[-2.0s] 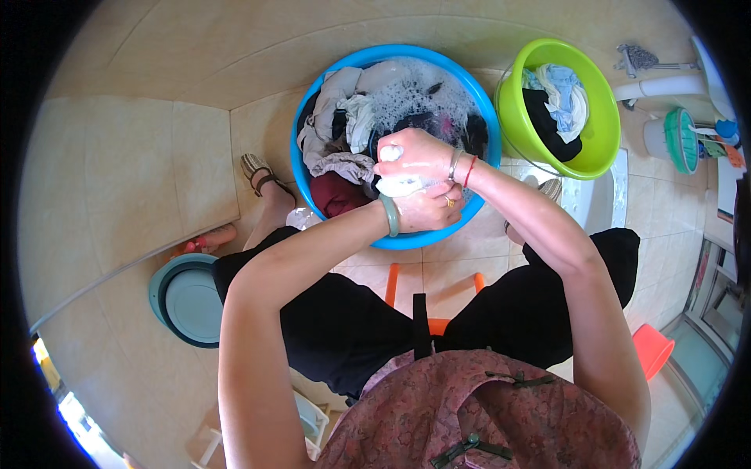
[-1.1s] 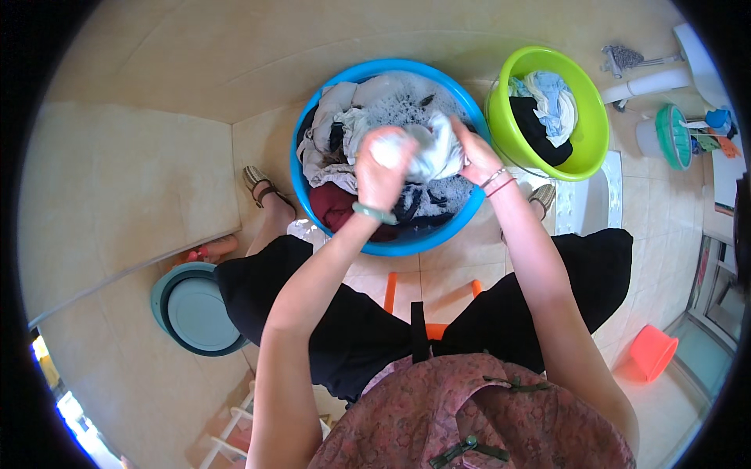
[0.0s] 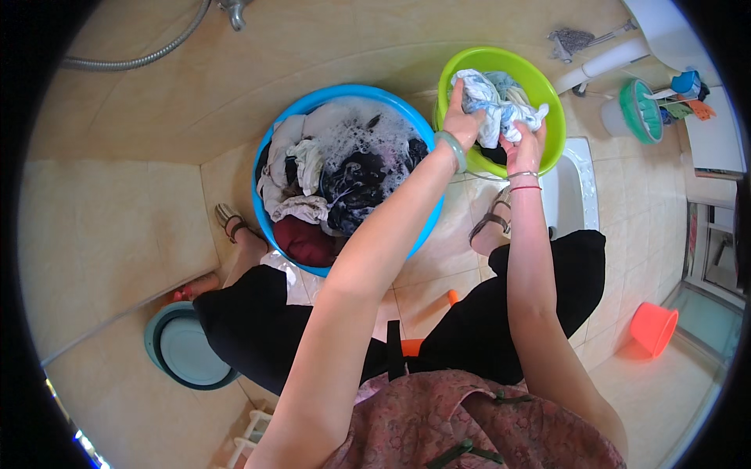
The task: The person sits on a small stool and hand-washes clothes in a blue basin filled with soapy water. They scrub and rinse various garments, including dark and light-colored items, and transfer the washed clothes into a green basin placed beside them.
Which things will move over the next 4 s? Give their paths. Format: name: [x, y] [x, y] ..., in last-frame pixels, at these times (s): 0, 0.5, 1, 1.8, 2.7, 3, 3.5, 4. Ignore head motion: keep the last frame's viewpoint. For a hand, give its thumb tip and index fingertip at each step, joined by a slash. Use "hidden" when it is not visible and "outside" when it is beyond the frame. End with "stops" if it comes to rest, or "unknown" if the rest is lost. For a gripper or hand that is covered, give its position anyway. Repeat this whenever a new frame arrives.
white garment with blue print: [496, 111] [457, 118] stops
pale gray-white garment: [306, 164] [306, 164] [312, 161] [338, 138] [357, 150] [340, 154] [343, 148] [357, 159]
left hand: [485, 112]/[457, 79] [362, 140]/[355, 118] [325, 171]/[316, 169] [298, 154]/[292, 142] [348, 161]/[343, 157] [328, 141]/[349, 139] [329, 151]/[342, 145] [332, 151]/[338, 150]
right hand: [521, 114]/[536, 108] [448, 127]/[448, 113] [352, 183]/[351, 148] [376, 136]/[386, 108] [372, 151]/[369, 140] [343, 213]/[330, 205] [316, 183]/[328, 177] [379, 132]/[384, 139]

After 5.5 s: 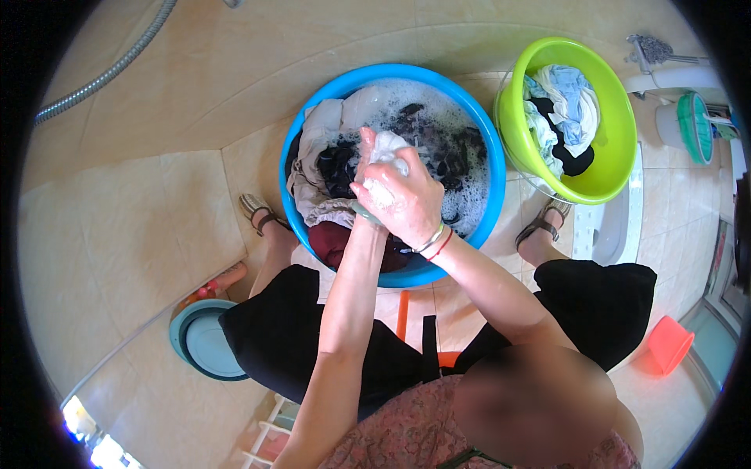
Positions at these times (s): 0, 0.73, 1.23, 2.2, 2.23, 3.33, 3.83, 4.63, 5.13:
pale gray-white garment: [388, 158] [408, 139] [406, 149] [384, 178] [380, 176] [406, 149] [389, 197] [410, 205] [412, 200]
left hand: [356, 140]/[390, 135] [391, 150]/[376, 141] [396, 153]/[392, 148] [362, 146]/[385, 147] [365, 146]/[386, 149] [404, 166]/[381, 149] [367, 172]/[390, 161] [362, 201]/[411, 189] [425, 213]/[413, 221]
right hand: [361, 190]/[372, 175] [432, 142]/[433, 126] [422, 153]/[414, 144] [367, 173]/[379, 171] [377, 163]/[386, 160] [432, 165]/[424, 153] [412, 217]/[407, 204] [414, 183]/[416, 159] [441, 157]/[406, 166]

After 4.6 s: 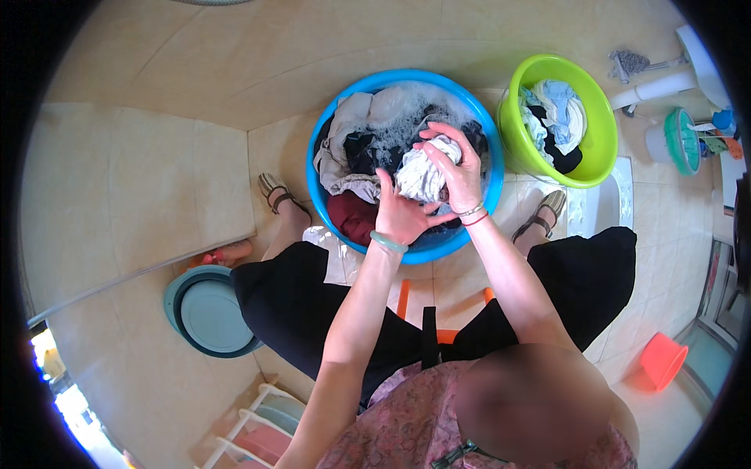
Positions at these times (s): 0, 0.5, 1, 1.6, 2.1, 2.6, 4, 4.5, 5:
pale gray-white garment: [425, 170] [426, 164] [443, 189] [429, 194] [436, 170] [423, 155] [536, 91] stops
black garment: [364, 151] [364, 151] [364, 151] [364, 151] [364, 151] [364, 151] [363, 147] [373, 143] [376, 108]
left hand: [384, 168]/[425, 165] [438, 172]/[428, 177] [446, 205]/[463, 197] [450, 236]/[452, 230] [430, 196]/[444, 183] [399, 144]/[413, 134] [382, 153]/[354, 149] [392, 156]/[389, 149] [326, 103]/[340, 78]
right hand: [431, 147]/[433, 130] [451, 138]/[423, 142] [426, 145]/[407, 157] [390, 175]/[403, 191] [431, 127]/[425, 144] [463, 123]/[454, 118] [459, 134]/[451, 129] [415, 176]/[422, 132] [418, 152]/[414, 136]

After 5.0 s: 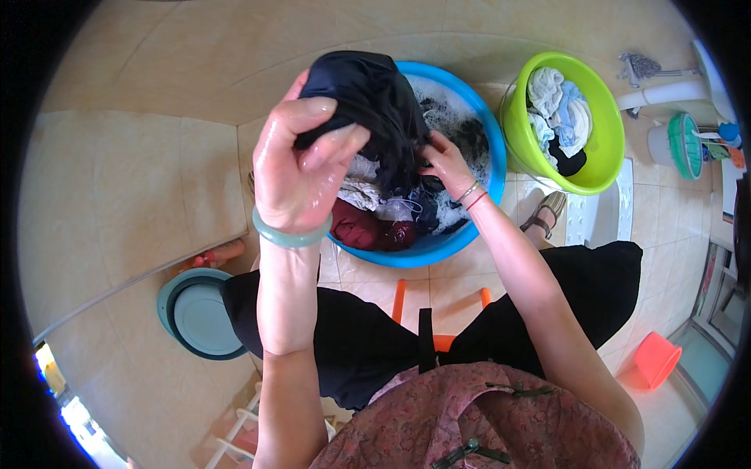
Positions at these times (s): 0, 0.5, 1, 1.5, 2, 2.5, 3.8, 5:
black garment: [373, 110] [403, 140] [408, 148] [405, 142] [397, 154] [408, 152] [400, 150] [423, 152]
left hand: [314, 113]/[330, 81] [369, 149]/[356, 139] [399, 167]/[388, 145] [379, 141]/[380, 140] [364, 138]/[391, 127] [389, 142]/[401, 139] [380, 139]/[407, 140] [394, 147]/[394, 141]
right hand: [418, 152]/[414, 134] [426, 142]/[438, 108] [418, 161]/[421, 149] [413, 142]/[417, 139] [375, 200]/[384, 155] [405, 139]/[418, 132] [406, 158]/[412, 153] [445, 142]/[448, 128]

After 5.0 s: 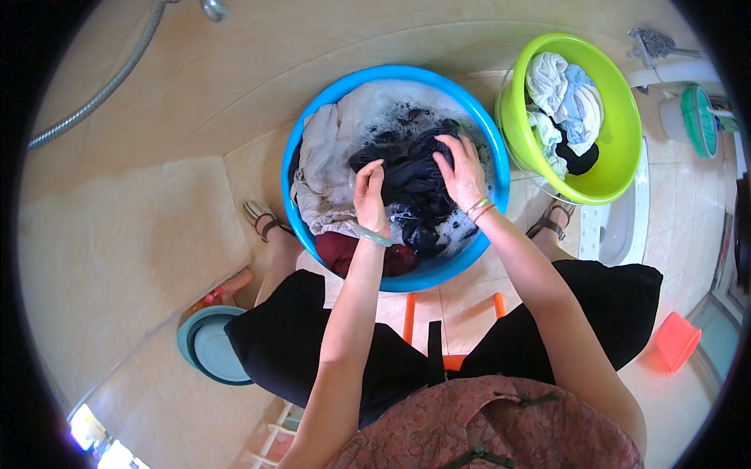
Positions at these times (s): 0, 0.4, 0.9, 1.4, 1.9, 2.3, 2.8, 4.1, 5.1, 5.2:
black garment: [413, 169] [394, 171] [396, 164] [394, 197] [407, 193] [405, 168] [406, 157] [417, 193] [425, 204] [424, 201]
left hand: [380, 168]/[380, 160] [409, 186]/[387, 166] [391, 166]/[383, 156] [353, 162]/[385, 153] [374, 167]/[387, 165] [396, 187]/[379, 172] [418, 188]/[396, 164] [376, 188]/[400, 177] [428, 235]/[424, 181] [421, 231]/[415, 176]
right hand: [437, 154]/[438, 138] [416, 189]/[413, 161] [410, 161]/[415, 156] [365, 259]/[370, 245] [400, 167]/[409, 167] [435, 172]/[435, 152] [439, 176]/[426, 161] [458, 204]/[455, 180] [441, 178]/[432, 159] [445, 176]/[437, 170]

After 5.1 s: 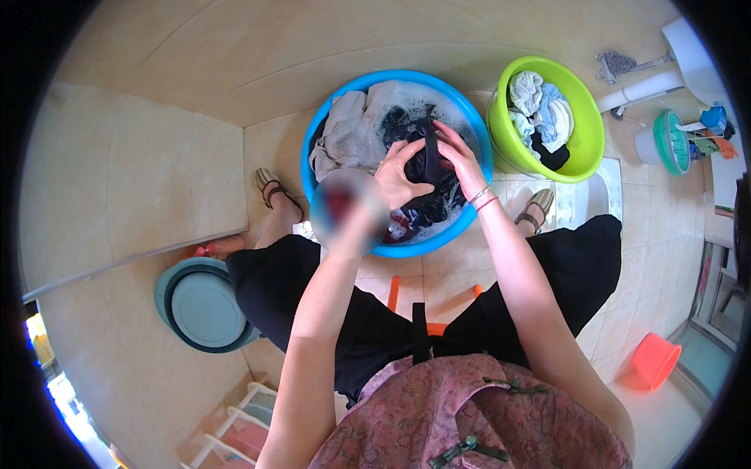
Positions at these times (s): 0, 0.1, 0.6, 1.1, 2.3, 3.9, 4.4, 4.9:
black garment: [426, 163] [426, 160] [411, 174] [415, 154] [401, 172] [424, 165] [441, 191] [433, 173]
left hand: [426, 187]/[428, 142] [422, 182]/[422, 137] [381, 173]/[398, 147] [359, 149]/[376, 142] [361, 162]/[373, 128] [395, 167]/[401, 178] [404, 144]/[435, 148] [415, 151]/[441, 153]
right hand: [440, 145]/[434, 133] [443, 145]/[437, 141] [439, 173]/[434, 155] [449, 144]/[444, 135] [444, 178]/[431, 139] [440, 182]/[440, 166] [456, 215]/[438, 188] [459, 129]/[446, 125]

